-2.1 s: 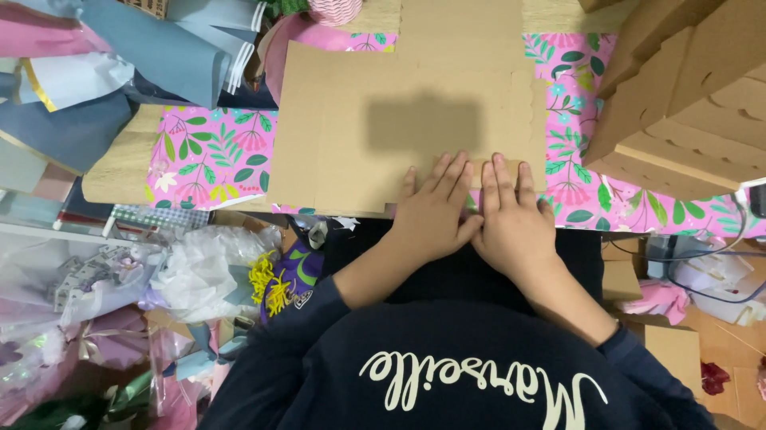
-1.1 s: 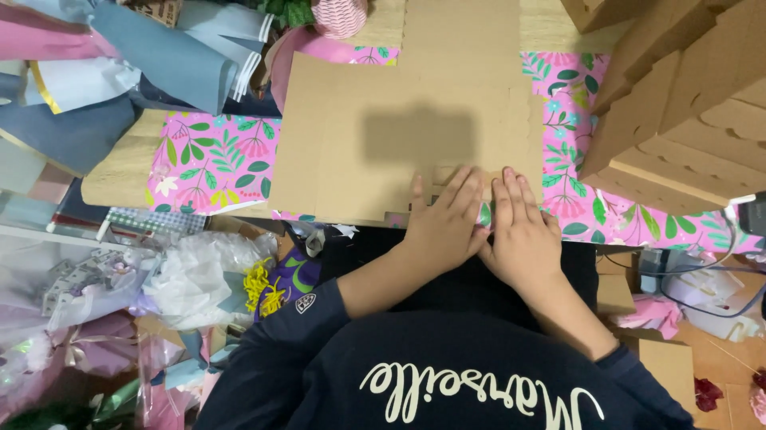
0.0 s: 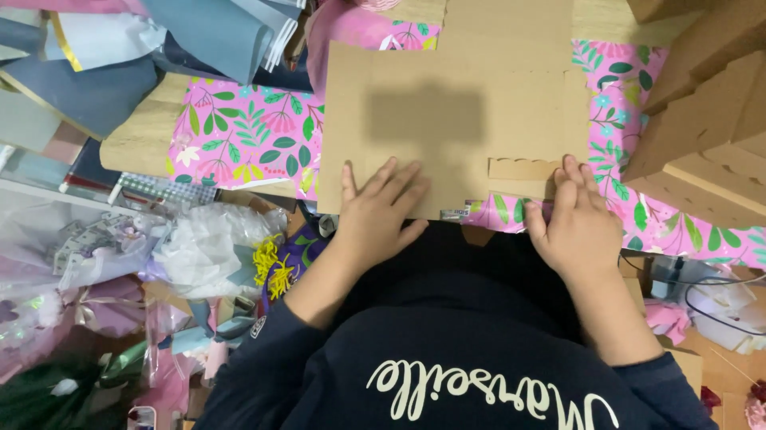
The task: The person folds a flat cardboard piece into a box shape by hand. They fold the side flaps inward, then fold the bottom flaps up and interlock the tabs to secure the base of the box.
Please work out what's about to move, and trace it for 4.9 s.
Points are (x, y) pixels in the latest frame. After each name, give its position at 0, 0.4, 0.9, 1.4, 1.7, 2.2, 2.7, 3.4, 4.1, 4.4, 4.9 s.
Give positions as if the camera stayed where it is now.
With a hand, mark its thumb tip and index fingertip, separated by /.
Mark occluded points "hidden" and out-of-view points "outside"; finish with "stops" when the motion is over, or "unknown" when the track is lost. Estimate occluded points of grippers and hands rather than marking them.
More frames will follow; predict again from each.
flat brown cardboard box blank: (452, 134) (448, 128) (446, 122) (451, 112) (452, 111) (456, 108) (463, 108) (450, 98) (447, 101) (454, 110) (458, 106)
left hand: (424, 218)/(427, 182) (428, 219)/(424, 184) (454, 219)/(431, 173) (449, 176)/(447, 167) (450, 153)/(444, 125) (451, 150)/(457, 148) (440, 131)/(442, 126) (368, 146)/(371, 141) (321, 130)/(312, 136) (454, 208)/(459, 160) (461, 202)/(467, 163)
right hand: (531, 208)/(562, 174) (477, 207)/(478, 183) (472, 189)/(475, 174) (480, 171)/(485, 168) (479, 147)/(484, 142) (468, 178)/(475, 168) (476, 172)/(479, 168) (469, 169)/(476, 166) (468, 164)/(473, 173) (466, 206)/(473, 162) (469, 206)/(472, 162)

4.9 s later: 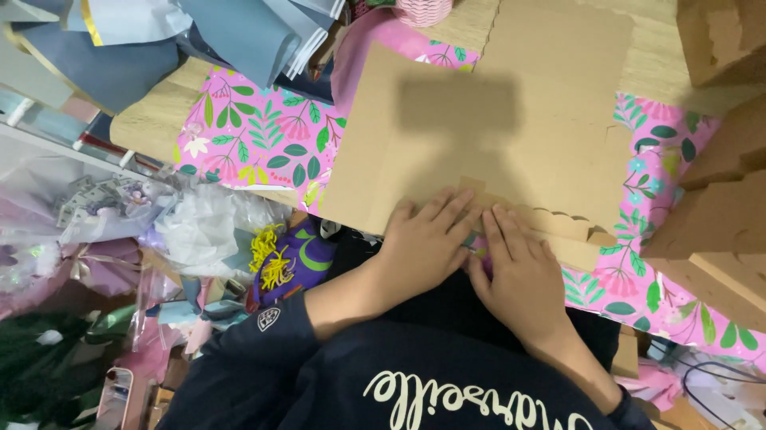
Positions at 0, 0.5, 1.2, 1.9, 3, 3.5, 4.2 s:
flat brown cardboard box blank: (481, 150) (499, 156) (498, 142) (500, 133) (506, 148) (500, 155) (496, 150)
left hand: (466, 250)/(480, 212) (434, 270)/(448, 207) (409, 224)/(412, 200) (415, 160)/(421, 145) (452, 249)/(450, 187) (429, 252)/(426, 193) (378, 268)/(383, 221)
right hand: (474, 257)/(486, 213) (495, 242)/(512, 205) (480, 226)/(472, 196) (477, 180)/(476, 155) (446, 254)/(459, 190) (451, 240)/(461, 190) (446, 248)/(468, 193)

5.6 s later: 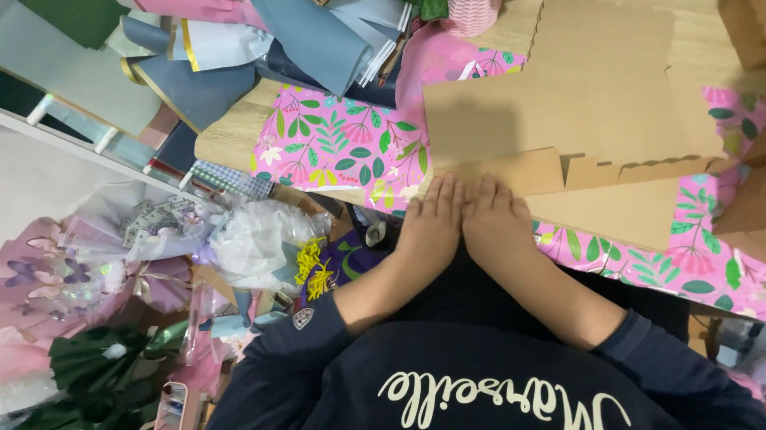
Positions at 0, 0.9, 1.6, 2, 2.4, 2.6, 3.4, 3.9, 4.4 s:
flat brown cardboard box blank: (563, 127) (567, 136) (572, 128) (575, 127) (567, 127) (568, 125) (569, 128) (540, 144) (540, 150)
left hand: (454, 217)/(461, 185) (449, 242)/(460, 190) (527, 251)/(518, 186) (556, 231)/(529, 183) (564, 231)/(560, 176) (560, 226)/(561, 176) (567, 224)/(575, 184) (511, 226)/(533, 198) (466, 207)/(469, 156)
right hand: (472, 207)/(477, 182) (483, 261)/(478, 197) (520, 263)/(532, 193) (550, 234)/(567, 173) (550, 245)/(581, 167) (543, 254)/(584, 166) (571, 254)/(615, 167) (603, 249)/(649, 199) (605, 255)/(652, 203)

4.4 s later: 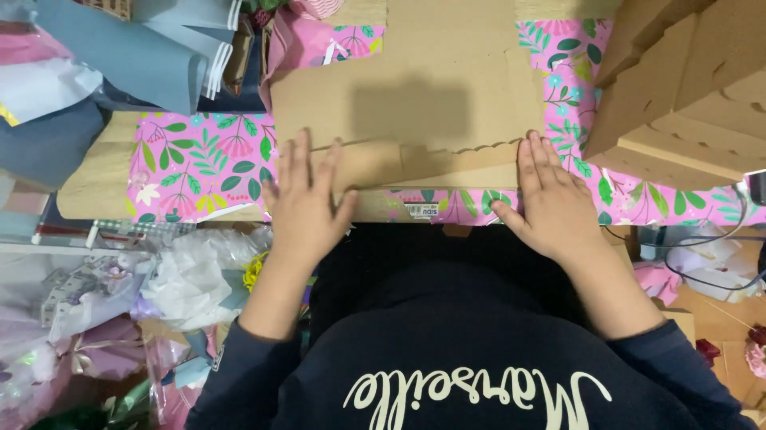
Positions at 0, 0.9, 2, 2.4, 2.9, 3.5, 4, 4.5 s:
flat brown cardboard box blank: (407, 119) (418, 157) (441, 187) (456, 190) (462, 192) (401, 155) (408, 150) (413, 163)
left hand: (352, 195)/(339, 143) (327, 228)/(315, 192) (427, 273)/(434, 244) (369, 228)/(371, 212) (358, 263)/(397, 217) (361, 182)/(345, 162) (381, 189)/(379, 179) (440, 263)/(435, 247)
right hand: (495, 204)/(524, 144) (501, 238)/(527, 178) (491, 285)/(491, 241) (538, 314)/(507, 234) (536, 255)/(579, 204) (591, 227)/(621, 201) (504, 242)/(514, 195) (516, 224)/(513, 201)

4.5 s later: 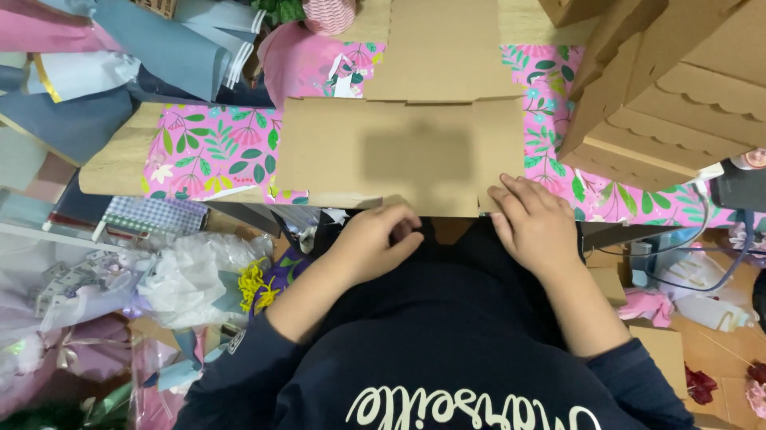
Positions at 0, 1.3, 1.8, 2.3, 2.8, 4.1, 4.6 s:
flat brown cardboard box blank: (402, 150) (402, 132) (403, 133) (404, 144) (405, 142) (404, 137) (418, 134)
left hand: (422, 238)/(419, 225) (474, 227)/(484, 174) (470, 221)/(483, 171) (468, 214)/(486, 169) (471, 216)/(486, 170) (423, 162)/(407, 151) (430, 179)/(434, 166)
right hand: (495, 213)/(493, 192) (484, 209)/(489, 165) (483, 215)/(486, 174) (477, 212)/(493, 165) (484, 214)/(507, 162) (469, 158)/(479, 122) (456, 181)/(453, 168)

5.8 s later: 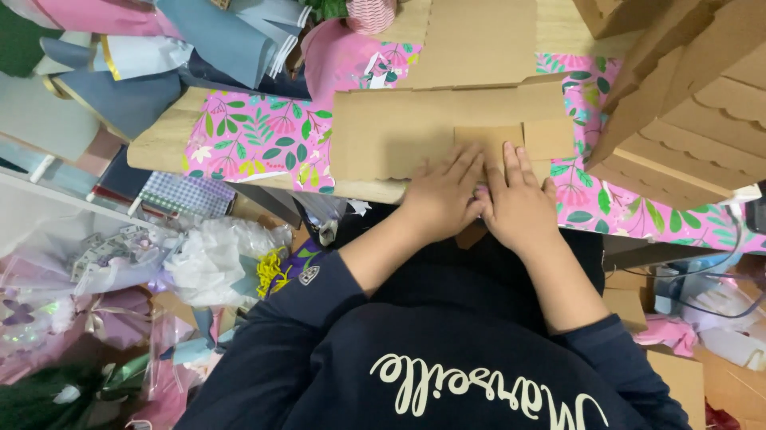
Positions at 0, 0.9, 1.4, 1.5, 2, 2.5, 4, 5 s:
flat brown cardboard box blank: (452, 131) (452, 137) (452, 139) (452, 139) (458, 135) (458, 139) (470, 120) (467, 121)
left hand: (484, 204)/(479, 158) (433, 185)/(440, 151) (412, 193)/(418, 164) (417, 192)/(417, 166) (433, 168)/(417, 170) (427, 169)/(425, 161) (380, 173)/(378, 171) (399, 197)/(392, 160)
right hand: (481, 192)/(488, 162) (490, 178)/(509, 150) (448, 200)/(447, 165) (445, 191)/(446, 164) (447, 163)/(462, 130) (452, 166)/(459, 159) (422, 171)/(429, 159) (407, 189)/(420, 156)

